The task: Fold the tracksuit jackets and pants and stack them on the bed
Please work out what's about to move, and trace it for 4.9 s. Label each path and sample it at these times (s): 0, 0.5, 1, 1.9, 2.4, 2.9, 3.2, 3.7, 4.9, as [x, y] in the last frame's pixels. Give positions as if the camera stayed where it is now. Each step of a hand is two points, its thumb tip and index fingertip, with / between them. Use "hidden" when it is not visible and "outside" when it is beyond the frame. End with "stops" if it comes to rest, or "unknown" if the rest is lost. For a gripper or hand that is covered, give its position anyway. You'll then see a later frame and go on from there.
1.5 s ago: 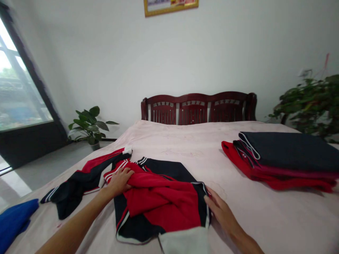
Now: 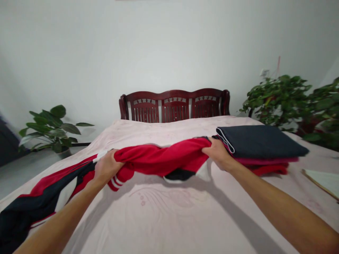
red, navy and white tracksuit jacket: [163, 160] [171, 176] [170, 176] [168, 175] [151, 191] [152, 192] [154, 181] [155, 176] [151, 182]
left hand: [125, 158]/[121, 154] [129, 166]/[128, 168] [143, 172]/[141, 165] [135, 169]/[132, 171] unknown
right hand: [204, 150]/[200, 143] [213, 176]/[202, 171] [201, 188]/[194, 189] [198, 209]/[185, 196] [201, 217]/[189, 215] [186, 156]/[188, 155] [186, 146]/[187, 146] [181, 183]/[176, 179] [149, 252]/[144, 251]

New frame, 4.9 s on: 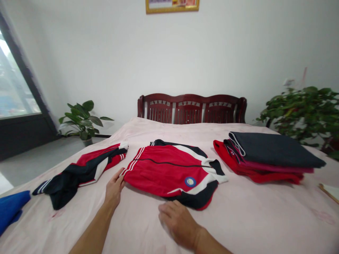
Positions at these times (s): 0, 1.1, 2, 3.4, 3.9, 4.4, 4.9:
right hand: [164, 219]/[160, 218] [200, 166]/[195, 166] [204, 185]/[201, 183] stops

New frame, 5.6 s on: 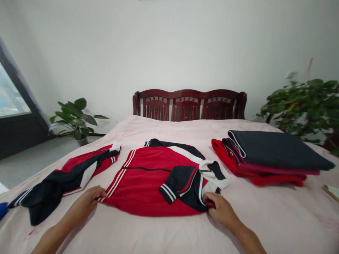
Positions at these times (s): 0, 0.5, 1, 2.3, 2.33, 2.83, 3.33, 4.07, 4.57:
left hand: [97, 200]/[104, 197] [169, 198]/[170, 190] [165, 186]/[164, 180] [116, 180]/[115, 180] [117, 180]/[116, 181] [117, 181]/[121, 182] [98, 201]/[110, 190] [121, 170]/[121, 171] [152, 173]/[153, 171]
right hand: [214, 213]/[206, 207] [207, 204]/[202, 199] [215, 193]/[209, 185] [199, 182]/[197, 176] [199, 182]/[197, 176] [199, 182]/[197, 175] [196, 183]/[197, 183] [199, 167]/[200, 165] [204, 172]/[198, 160]

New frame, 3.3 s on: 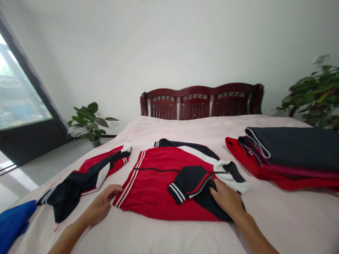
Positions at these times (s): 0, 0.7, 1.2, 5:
left hand: [113, 202]/[124, 191] [133, 171]/[133, 172] [164, 174]/[165, 172] unknown
right hand: [212, 186]/[212, 185] [214, 169]/[214, 166] [220, 173]/[212, 161] [240, 172]/[242, 173]

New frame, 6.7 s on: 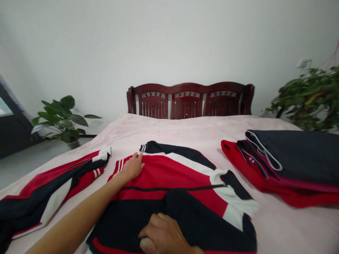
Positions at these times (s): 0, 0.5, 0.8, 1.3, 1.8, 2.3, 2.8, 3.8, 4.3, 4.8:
red, navy and white tracksuit jacket: [169, 192] [167, 192] [166, 192] [166, 191] [162, 201] [160, 204] [158, 203] [164, 193] [159, 200] [158, 217]
left hand: [142, 163]/[141, 154] [130, 184]/[132, 173] [140, 171]/[141, 166] [145, 171]/[145, 163] outside [131, 230]/[138, 207] [140, 203]/[143, 186] [139, 168]/[138, 159] [129, 192]/[132, 175] outside/[72, 241]
right hand: [141, 242]/[141, 235] [182, 170]/[182, 162] [186, 166]/[187, 159] [186, 164]/[187, 160] outside [184, 248]/[170, 227] [167, 217]/[162, 196] [188, 158]/[188, 154] [180, 187]/[177, 174] outside

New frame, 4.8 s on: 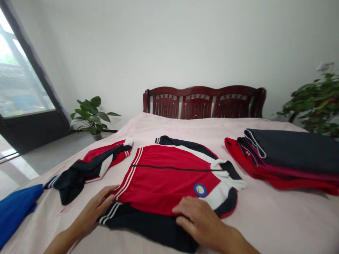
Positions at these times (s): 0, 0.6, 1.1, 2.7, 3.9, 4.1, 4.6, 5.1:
red, navy and white tracksuit jacket: [173, 178] [173, 181] [175, 182] [174, 179] [176, 173] [175, 171] stops
left hand: [114, 195]/[121, 186] [120, 195]/[117, 194] [120, 188]/[117, 191] [120, 201]/[125, 195] [135, 169]/[133, 167] [148, 192]/[150, 183] [135, 184]/[141, 180] [138, 185]/[144, 179]
right hand: [180, 217]/[174, 208] outside [174, 224]/[171, 224] [201, 244]/[188, 234] [195, 177]/[194, 171] [201, 192]/[199, 172] [204, 218]/[200, 222] [205, 223]/[201, 226]

